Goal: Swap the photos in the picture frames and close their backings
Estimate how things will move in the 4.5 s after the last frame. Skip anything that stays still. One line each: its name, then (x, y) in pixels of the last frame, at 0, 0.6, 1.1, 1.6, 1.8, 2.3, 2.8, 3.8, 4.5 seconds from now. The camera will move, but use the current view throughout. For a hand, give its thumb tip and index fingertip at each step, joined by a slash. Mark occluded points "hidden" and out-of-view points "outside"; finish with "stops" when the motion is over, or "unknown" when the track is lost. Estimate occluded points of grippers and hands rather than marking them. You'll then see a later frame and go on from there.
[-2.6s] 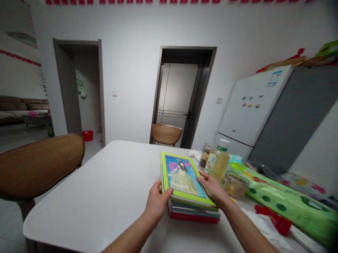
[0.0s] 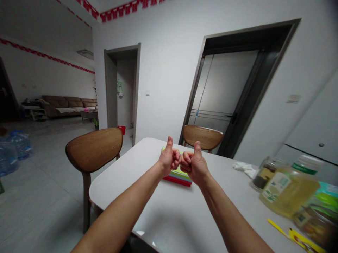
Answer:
green picture frame: (177, 167) (174, 169) (174, 190) (174, 218) (172, 220) (174, 216) (175, 213) (172, 209) (171, 210)
light blue picture frame: (178, 176) (178, 176) (178, 176) (178, 176) (178, 176) (172, 164) stops
brown backing board with stand: hidden hidden hidden (173, 214) (172, 217) (173, 211) (174, 209) (170, 205) (170, 207)
left hand: (169, 136)/(177, 156) (165, 174)/(166, 174) unknown
right hand: (198, 141)/(191, 162) (171, 185)/(169, 182) unknown

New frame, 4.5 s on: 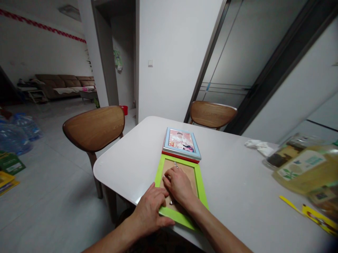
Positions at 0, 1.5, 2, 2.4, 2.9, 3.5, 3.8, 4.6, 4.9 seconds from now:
green picture frame: (180, 190) (179, 191) (185, 194) (185, 194) (184, 193) (192, 201) (198, 199) stops
brown backing board with stand: (180, 188) (180, 189) (184, 188) (170, 185) (143, 177) (142, 180) stops
photo of girl in green dress: hidden hidden hidden hidden (183, 190) (194, 196) (184, 180) (168, 187) (168, 185)
left hand: (175, 228)/(167, 210) (174, 230)/(169, 211) (173, 202)/(168, 176) (153, 174)/(149, 166) (131, 169)/(130, 163) (205, 233)/(201, 195) (181, 198)/(188, 180) (152, 202)/(155, 188) (159, 214)/(171, 196)
right hand: (166, 176)/(165, 178) (180, 195)/(179, 182) (188, 192)/(182, 178) (183, 185)/(181, 175) (203, 188)/(204, 177) (213, 189)/(217, 174) (213, 186)/(220, 174) (217, 191)/(219, 182) (216, 192)/(218, 185)

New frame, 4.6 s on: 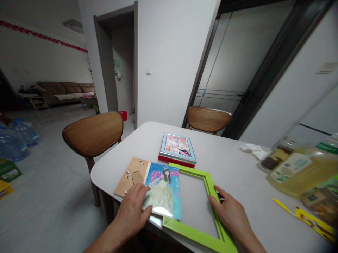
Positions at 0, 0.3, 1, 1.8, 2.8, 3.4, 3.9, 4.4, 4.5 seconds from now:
green picture frame: (194, 202) (193, 202) (193, 203) (193, 203) (193, 203) (193, 203) (184, 195) (183, 192) (183, 192)
brown backing board with stand: (134, 179) (134, 179) (134, 179) (134, 179) (134, 183) (192, 197) (184, 190) (181, 187) (181, 187)
photo of girl in green dress: (163, 190) (163, 189) (175, 177) (194, 199) (191, 200) hidden hidden hidden hidden
left hand: (147, 206)/(151, 191) (155, 217)/(167, 199) (160, 180)/(163, 173) (182, 237)/(182, 210) (126, 205)/(130, 194) (187, 227)/(189, 214) (174, 217)/(176, 211) (173, 228)/(171, 215) (173, 229)/(171, 216)
right hand: (211, 194)/(214, 186) (211, 195)/(213, 189) (189, 189)/(180, 184) (204, 186)/(198, 182) (142, 206)/(142, 190) (216, 228)/(209, 212) (198, 218)/(191, 203) (186, 222)/(178, 214) (187, 224)/(179, 214)

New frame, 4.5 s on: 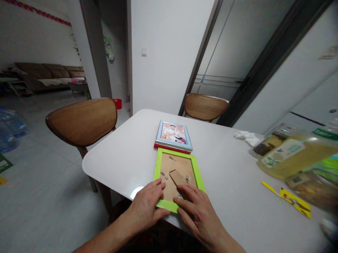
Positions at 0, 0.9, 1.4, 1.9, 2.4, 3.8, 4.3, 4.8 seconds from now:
green picture frame: (178, 179) (180, 183) (178, 182) (177, 182) (177, 183) (222, 170) (232, 174) (227, 178)
photo of girl in green dress: hidden hidden hidden hidden hidden (227, 171) (234, 173) (226, 176)
left hand: (167, 214)/(166, 202) (166, 214)/(166, 198) (166, 215)/(166, 195) (166, 216)/(166, 195) (166, 215)/(166, 194) (219, 185)/(201, 156) (213, 186)/(205, 173) (184, 164)/(182, 150)
right hand: (181, 209)/(174, 200) (195, 179)/(192, 180) (174, 176)/(170, 174) (167, 169)/(164, 168) (173, 155)/(174, 157) (237, 188)/(234, 176) (257, 180)/(258, 177) (218, 160)/(217, 154)

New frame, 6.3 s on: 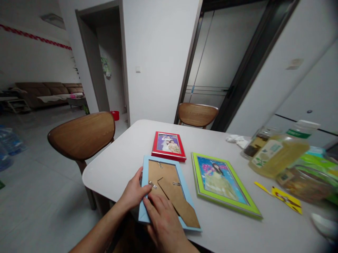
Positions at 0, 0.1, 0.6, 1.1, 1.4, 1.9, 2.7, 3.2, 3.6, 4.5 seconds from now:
light blue picture frame: (168, 191) (168, 192) (166, 192) (166, 191) (165, 190) (165, 192) (165, 191) (165, 191) (165, 199) (171, 196)
brown backing board with stand: (167, 190) (167, 190) (165, 189) (163, 187) (163, 186) (163, 190) (163, 187) (162, 188) (153, 181) (124, 184)
left hand: (151, 186)/(147, 166) (148, 185)/(145, 167) (147, 185)/(145, 168) (146, 185)/(145, 169) (147, 185)/(145, 169) (147, 186)/(145, 170) (146, 185)/(146, 171) (148, 185)/(147, 172) (147, 173)/(147, 174) (131, 181)/(130, 168)
right hand: (152, 222)/(142, 198) (151, 221)/(141, 200) (181, 186)/(176, 183) (167, 181)/(165, 177) (150, 180)/(151, 185) (163, 168)/(162, 167) (164, 205)/(161, 207) (167, 194)/(163, 183) (162, 185)/(159, 176) (186, 184)/(188, 171)

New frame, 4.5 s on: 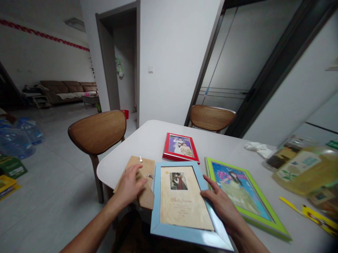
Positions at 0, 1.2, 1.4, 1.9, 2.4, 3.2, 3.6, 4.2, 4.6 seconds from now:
light blue picture frame: (184, 200) (181, 192) stops
brown backing board with stand: (139, 181) (133, 178) (133, 178) (133, 178) (133, 178) (133, 178) (133, 178) (132, 180) (162, 185)
pink photo of person in white: (183, 197) (154, 179) (155, 180) (154, 178) (171, 174) (181, 188) stops
left hand: (144, 180)/(143, 167) (139, 189)/(138, 180) (142, 194)/(144, 180) (161, 206)/(164, 184) (161, 174)/(162, 165) (174, 208)/(174, 193) (174, 206)/(174, 191) (124, 198)/(129, 179) (162, 210)/(163, 186)
right hand: (202, 189)/(203, 175) (199, 189)/(198, 183) (197, 189)/(197, 182) (169, 183)/(169, 168) (184, 175)/(180, 168) (192, 179)/(193, 171) (189, 182)/(189, 179) (136, 201)/(137, 187) (185, 209)/(179, 194)

